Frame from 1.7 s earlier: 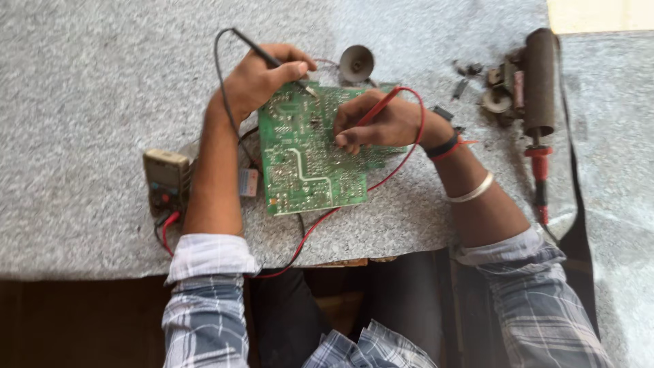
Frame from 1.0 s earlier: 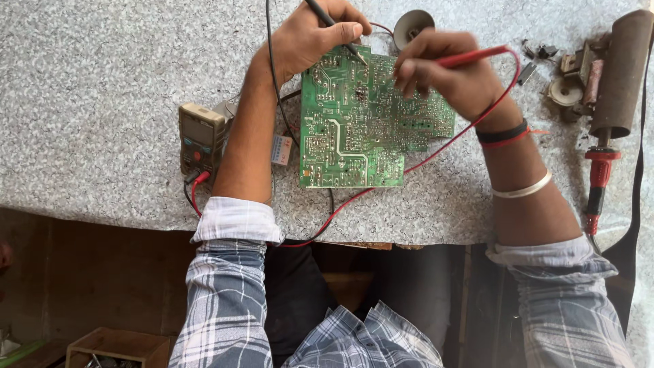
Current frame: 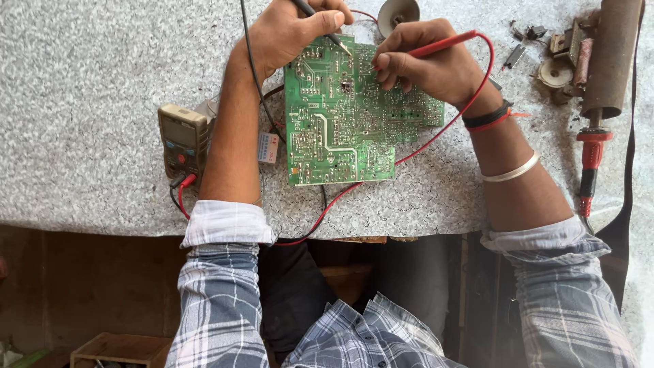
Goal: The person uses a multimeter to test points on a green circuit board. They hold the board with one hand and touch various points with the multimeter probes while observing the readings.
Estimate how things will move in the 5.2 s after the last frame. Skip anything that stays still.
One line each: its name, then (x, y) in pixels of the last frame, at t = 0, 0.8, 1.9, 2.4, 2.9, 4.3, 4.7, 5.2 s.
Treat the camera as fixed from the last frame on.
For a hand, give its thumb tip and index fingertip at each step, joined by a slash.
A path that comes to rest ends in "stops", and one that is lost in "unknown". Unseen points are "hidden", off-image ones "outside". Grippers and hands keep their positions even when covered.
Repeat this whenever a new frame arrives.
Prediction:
green circuit board: (352, 110) (337, 89) (322, 63) (328, 61) (320, 61) (317, 102) (331, 116) (306, 99)
black multimeter probe: (315, 17) outside outside outside outside outside outside outside
red multimeter probe: (427, 49) (420, 3) (433, 29) (433, 29) (433, 29) (433, 29) hidden hidden
small black electronic component: hidden hidden hidden hidden hidden (434, 12) (382, 43) (347, 11)
left hand: (342, 22)/(347, 21) outside outside outside outside (313, 1)/(314, 5) (320, 15)/(320, 22) (293, 0)/(300, 2)
right hand: (381, 59)/(381, 64) (384, 1)/outside unknown

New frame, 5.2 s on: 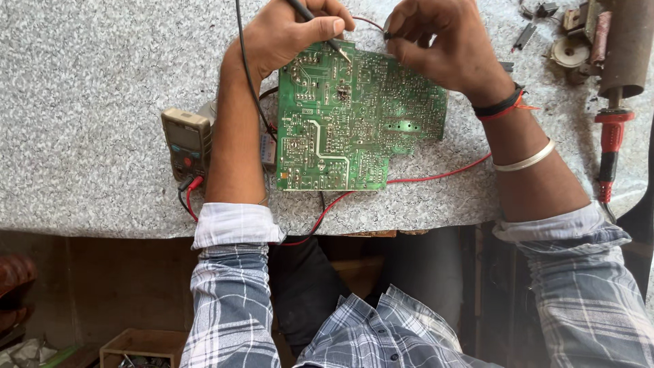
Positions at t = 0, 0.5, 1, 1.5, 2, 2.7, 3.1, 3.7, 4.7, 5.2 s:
green circuit board: (352, 114) (346, 106) (340, 102) (338, 93) (332, 83) (326, 81) (327, 82) (326, 80) (346, 110) (350, 108)
black multimeter probe: (314, 20) (306, 11) (300, 7) outside outside outside outside outside outside outside
small black electronic component: (388, 36) (381, 33) (374, 27) (367, 21) (357, 13) (351, 11) (345, 10) (345, 5) (373, 35) (376, 35)
left hand: (343, 32)/(345, 30) (335, 25)/(334, 21) (328, 17)/(329, 14) (325, 5)/outside outside outside outside outside (334, 14)/(342, 12) (340, 12)/(348, 9)
right hand: (394, 43)/(399, 36) (382, 36)/(387, 29) (366, 31)/(371, 27) (372, 23)/(369, 17) (364, 16)/(361, 10) (356, 13)/(356, 8) (349, 12)/(353, 5) (349, 13)/(353, 3) (376, 45)/(373, 34) (383, 42)/(380, 32)

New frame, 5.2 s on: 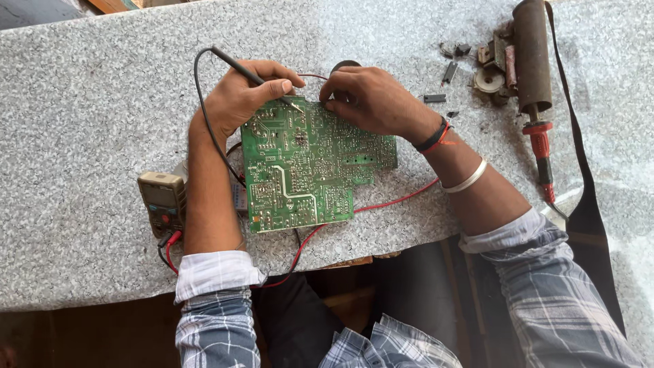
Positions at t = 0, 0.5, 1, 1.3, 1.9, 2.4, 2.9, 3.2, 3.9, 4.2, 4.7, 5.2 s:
green circuit board: (312, 160) (314, 162) (316, 165) (316, 164) (309, 153) (301, 143) (286, 141) (283, 141) stops
black multimeter probe: (256, 79) (259, 80) (261, 83) (260, 82) (257, 80) (260, 78) (248, 77) (244, 75) (238, 76) (230, 72) stops
small black electronic component: (323, 102) (326, 104) (327, 107) (327, 106) (332, 101) (319, 88) (305, 87) (301, 86) (297, 89) (291, 89) (292, 88) (284, 86)
left hand: (290, 89)/(298, 84) (294, 92)/(300, 85) (296, 95)/(302, 88) (296, 94)/(301, 86) (285, 87)/(293, 84) (277, 77)/(280, 80) (263, 74)/(267, 76) (260, 73)/(265, 77) stops
right hand: (329, 106)/(326, 99) (330, 109)/(329, 102) (332, 111)/(330, 104) (332, 111)/(330, 104) (336, 103)/(335, 96) (323, 92)/(327, 87) (310, 89)/(313, 85) (304, 91)/(310, 86) (299, 91)/(301, 86) (296, 92)/(300, 88) (298, 88)/(299, 85) (290, 89)/(294, 84)

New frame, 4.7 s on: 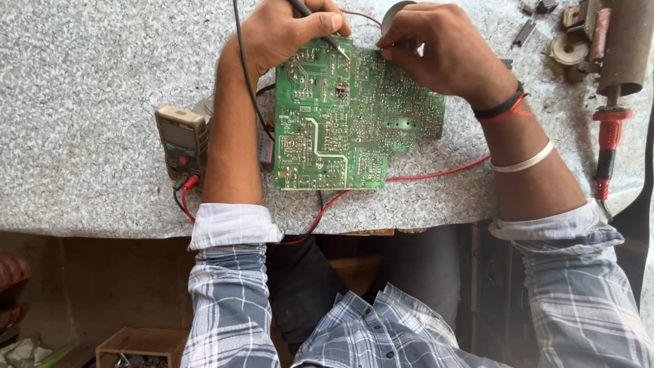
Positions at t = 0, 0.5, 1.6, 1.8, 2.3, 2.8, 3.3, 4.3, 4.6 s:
small black electronic component: (380, 49) (370, 45) (376, 46) hidden hidden hidden outside (388, 32) (363, 43)
right hand: (387, 51)/(389, 46) (376, 51)/(382, 44) (380, 49)/(380, 38) (397, 27)/(398, 21) outside outside/(437, 2) outside (392, 37)/(390, 34) (364, 50)/(371, 44)

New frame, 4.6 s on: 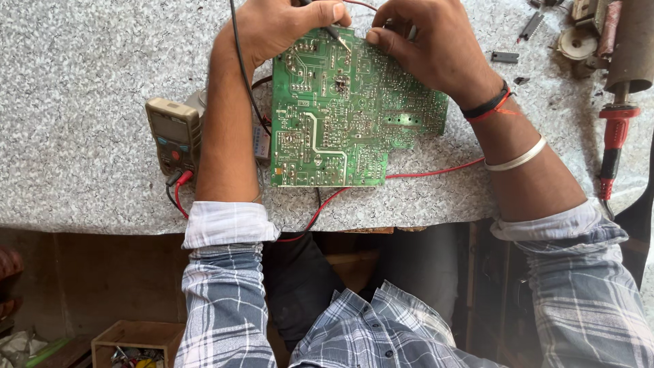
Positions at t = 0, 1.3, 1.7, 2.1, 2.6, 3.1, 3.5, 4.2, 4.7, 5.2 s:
green circuit board: (350, 107) (350, 97) (352, 97) (351, 100) (356, 107) (362, 111) (369, 103) (363, 102) stops
black multimeter probe: (319, 17) (317, 2) (320, 1) outside outside outside outside (330, 4) (333, 4) (336, 12)
small black electronic component: (372, 31) (390, 13) (377, 25) (382, 23) (391, 23) (422, 8) (423, 20) (410, 29) (408, 31) (399, 35)
left hand: (342, 14)/(341, 20) (343, 2)/(341, 7) (343, 1)/(343, 6) (339, 1)/(341, 8) (348, 3)/(350, 11) (352, 10)/(353, 15) (360, 3)/(359, 12) (356, 4)/(353, 9) (359, 6)/(356, 12) (355, 7)/(356, 14)
right hand: (373, 37)/(381, 31) (398, 17)/(391, 4) (387, 27)/(388, 24) (389, 25)/(390, 21) (398, 28)/(396, 17) (427, 12)/(425, 3) (434, 23)/(429, 16) (419, 35)/(417, 28) (412, 37)/(415, 31) (402, 38)/(405, 33)

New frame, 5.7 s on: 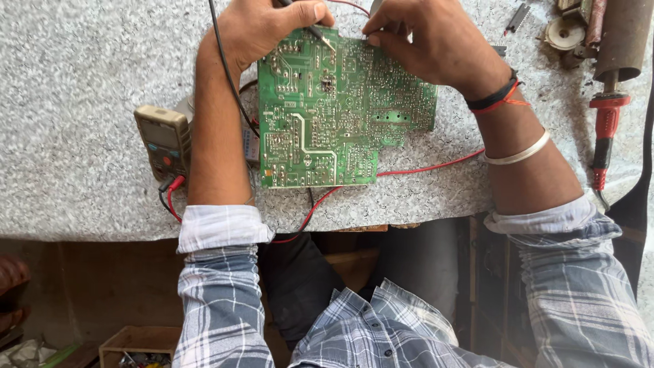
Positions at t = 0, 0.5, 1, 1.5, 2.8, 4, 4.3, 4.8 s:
green circuit board: (338, 107) (341, 111) (340, 110) (343, 111) (337, 99) (343, 112) (345, 116) (340, 121)
black multimeter probe: (301, 18) (306, 22) (306, 24) (308, 26) (302, 12) (282, 1) (293, 12) (290, 17)
small black electronic component: (367, 36) (369, 40) (362, 40) (360, 41) (354, 31) (359, 44) (373, 49) (371, 52)
left hand: (323, 13)/(324, 18) (328, 20)/(327, 24) (325, 19)/(326, 24) (328, 16)/(331, 22) outside (318, 12)/(326, 14) (323, 6)/(323, 27) (319, 11)/(318, 32)
right hand: (373, 39)/(373, 35) (371, 45)/(375, 40) (368, 45)/(369, 41) (369, 46)/(369, 40) (362, 35)/(363, 31) (367, 49)/(361, 41) (381, 52)/(376, 44) (378, 54)/(372, 49)

